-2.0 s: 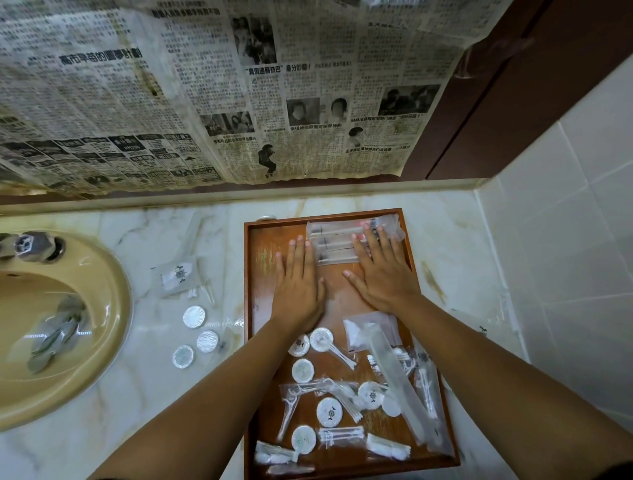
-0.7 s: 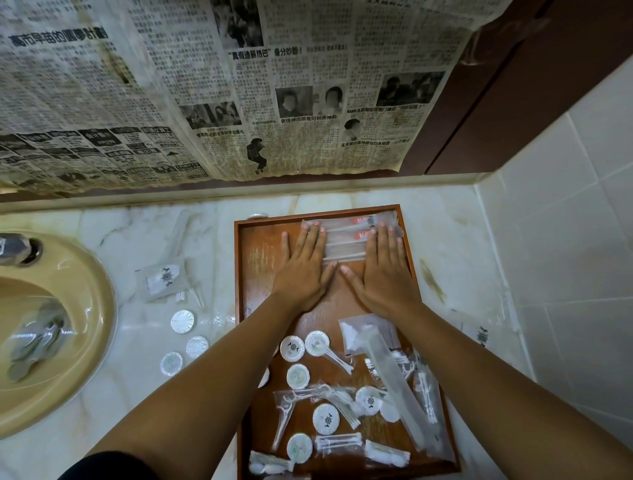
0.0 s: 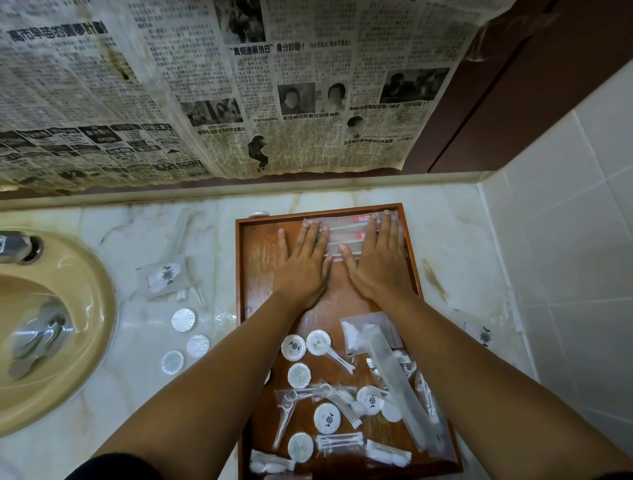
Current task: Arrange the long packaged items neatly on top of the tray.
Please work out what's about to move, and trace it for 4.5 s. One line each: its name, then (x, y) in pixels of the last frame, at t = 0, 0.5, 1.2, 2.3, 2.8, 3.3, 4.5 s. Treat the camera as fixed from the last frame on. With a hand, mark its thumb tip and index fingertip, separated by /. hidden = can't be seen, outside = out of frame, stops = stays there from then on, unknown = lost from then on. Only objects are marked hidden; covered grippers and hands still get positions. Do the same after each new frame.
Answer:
wrapped toothbrush packet: (176, 240) (176, 240) (176, 240) (176, 240) (185, 273) (221, 307) (338, 273)
round white wrapped soap: (259, 214) (259, 214) hidden (219, 279) (225, 279) stops
left hand: (329, 256)/(323, 227) (328, 255)/(323, 225) (164, 299)/(151, 260) (133, 338)/(129, 316) (158, 339)/(147, 319) (195, 316)/(198, 288) (307, 258)/(314, 264)
right hand: (345, 245)/(379, 216) (348, 252)/(370, 220) (234, 232)/(230, 215) (211, 267)/(212, 268) (199, 243)/(189, 245) (261, 278)/(253, 268) (383, 300)/(378, 284)

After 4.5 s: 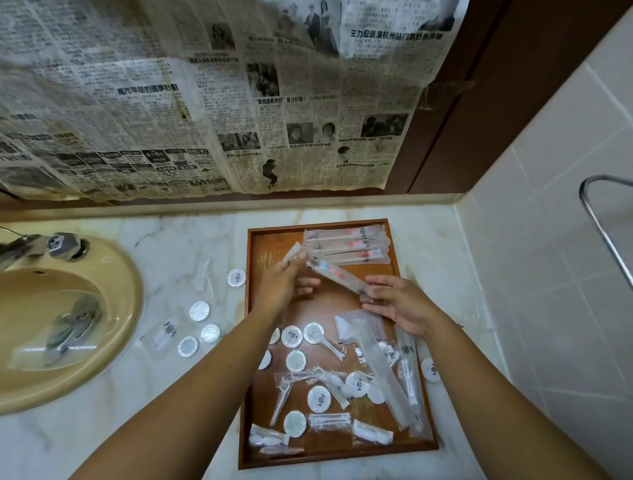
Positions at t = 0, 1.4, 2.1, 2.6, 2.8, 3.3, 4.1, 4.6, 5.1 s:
wrapped toothbrush packet: (331, 271) (368, 278) (368, 280) (363, 280) (362, 282) (359, 278) (359, 283) (353, 284) (347, 283)
left hand: (306, 255)/(311, 263) (344, 282)/(342, 296) (336, 286)/(335, 292) (335, 288)/(334, 290) (339, 288)/(338, 291) (337, 292)/(335, 291) (334, 286)/(332, 291) (330, 287)/(330, 285) (324, 284)/(318, 290)
right hand: (368, 294)/(365, 282) (351, 290)/(350, 285) (356, 292)/(354, 283) (354, 289)/(353, 284) (356, 287)/(355, 287) (356, 280)/(350, 281) (341, 285)/(341, 282) (365, 275)/(364, 274) (376, 290)/(376, 282)

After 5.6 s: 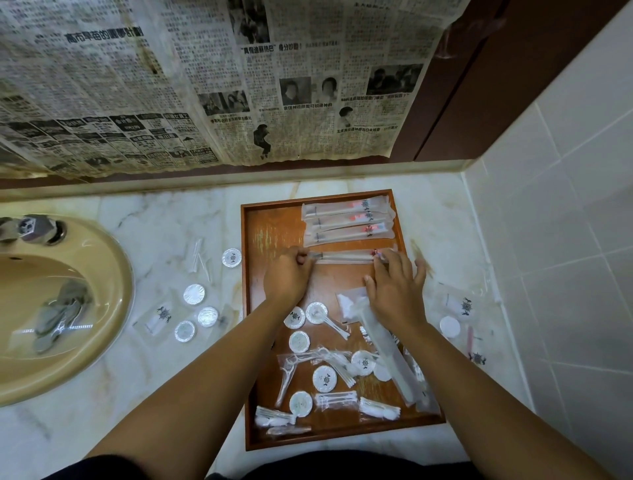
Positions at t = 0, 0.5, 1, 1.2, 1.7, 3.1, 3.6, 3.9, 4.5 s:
left hand: (311, 255)/(308, 252) (315, 253)/(313, 252) (315, 251)/(312, 254) (310, 254)/(308, 252) (324, 262)/(316, 249) (320, 262)/(316, 257) (322, 264)/(318, 257) (314, 262)/(314, 260) (307, 259)/(308, 264)
right hand: (372, 275)/(381, 261) (369, 277)/(380, 255) (370, 277)/(374, 254) (368, 277)/(375, 252) (365, 269)/(373, 246) (374, 266)/(372, 253) (378, 263)/(377, 255) stops

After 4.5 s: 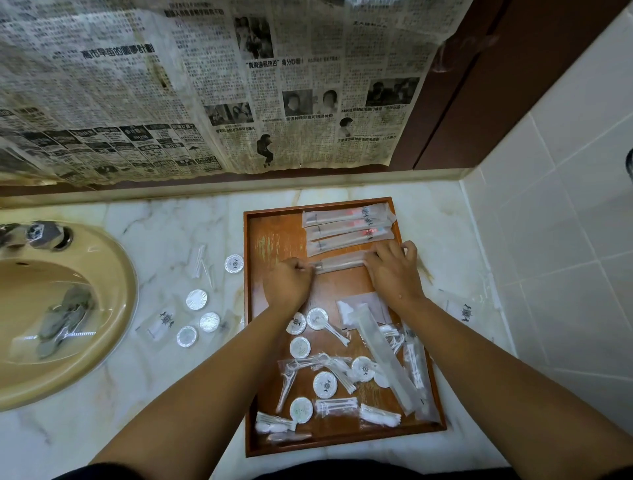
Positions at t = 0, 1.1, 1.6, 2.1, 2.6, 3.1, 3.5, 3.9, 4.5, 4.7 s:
left hand: (308, 265)/(309, 270) (306, 268)/(307, 257) (330, 284)/(321, 267) (331, 273)/(322, 261) (337, 251)/(333, 223) (333, 250)/(332, 226) (332, 251)/(331, 226) (331, 249)/(329, 226) (329, 247)/(314, 218) (329, 247)/(311, 219)
right hand: (377, 266)/(374, 259) (371, 288)/(379, 261) (370, 283)/(378, 264) (361, 279)/(378, 253) (343, 250)/(358, 220) (347, 247)/(366, 216) (345, 247)/(356, 215) (371, 248)/(366, 237) (363, 240)/(362, 212) (376, 249)/(379, 239)

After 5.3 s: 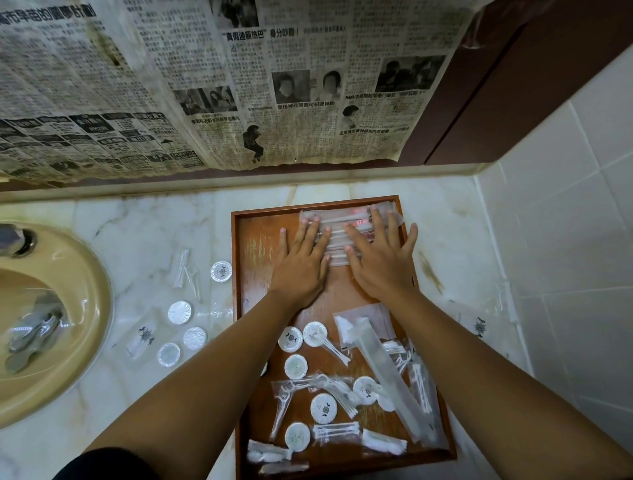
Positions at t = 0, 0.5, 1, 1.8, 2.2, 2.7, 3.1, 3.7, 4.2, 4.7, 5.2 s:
long wrapped white comb: (387, 378) (387, 378) (387, 378) (387, 378) (387, 378) (387, 378) (387, 378) (378, 372) (364, 397) (369, 403) (365, 417)
long clear toiletry packet: (421, 388) (421, 388) (421, 388) (421, 388) (421, 388) (421, 388) (421, 388) (421, 388) (411, 392) (402, 396) (392, 390)
clear bag of cotton balls: (361, 324) (361, 324) (361, 324) (361, 324) (361, 324) (361, 324) (361, 324) (365, 331) (350, 368) (338, 380) (338, 380)
left hand: (327, 254)/(325, 228) (327, 254)/(325, 227) (327, 254)/(325, 227) (328, 255)/(325, 226) (327, 253)/(326, 226) (326, 253)/(327, 224) (326, 250)/(326, 220) (343, 347)/(349, 320) (318, 384)/(322, 351) (332, 409)/(342, 373) (325, 396)/(331, 385)
right hand: (353, 246)/(353, 226) (359, 237)/(363, 221) (354, 230)/(353, 213) (337, 254)/(357, 220) (339, 243)/(356, 211) (349, 241)/(373, 210) (355, 239)/(373, 210) (378, 350)/(371, 315) (383, 373)/(376, 344) (417, 397)/(404, 363) (411, 399)/(399, 372)

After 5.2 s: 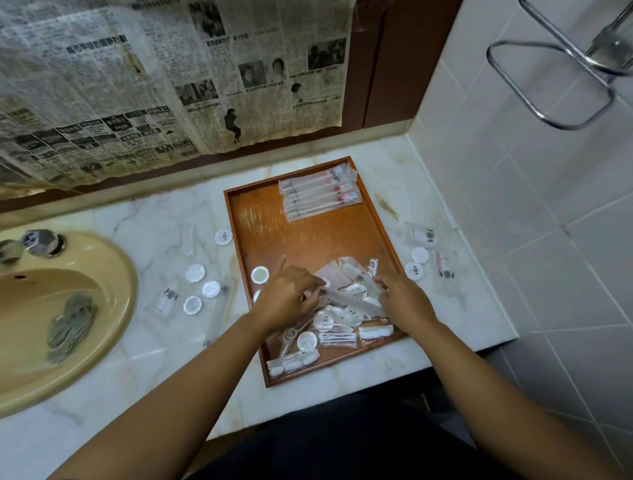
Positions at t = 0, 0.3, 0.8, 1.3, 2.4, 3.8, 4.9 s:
long wrapped white comb: (352, 302) (311, 264) (334, 234) (326, 220) stops
long clear toiletry packet: (371, 287) (372, 286) (378, 289) (378, 289) (376, 287) (332, 233) (332, 232)
left hand: (319, 290)/(322, 284) (284, 257)/(287, 250) (296, 239)/(296, 231) (288, 225)/(285, 220) (353, 257)/(350, 250) (308, 261)/(305, 247) (254, 278)/(256, 269)
right hand: (387, 292)/(375, 277) (389, 271)/(376, 264) (370, 226)/(370, 215) (359, 208)/(358, 199) (379, 285)/(381, 279) (343, 252)/(347, 237) (308, 273)/(300, 267)

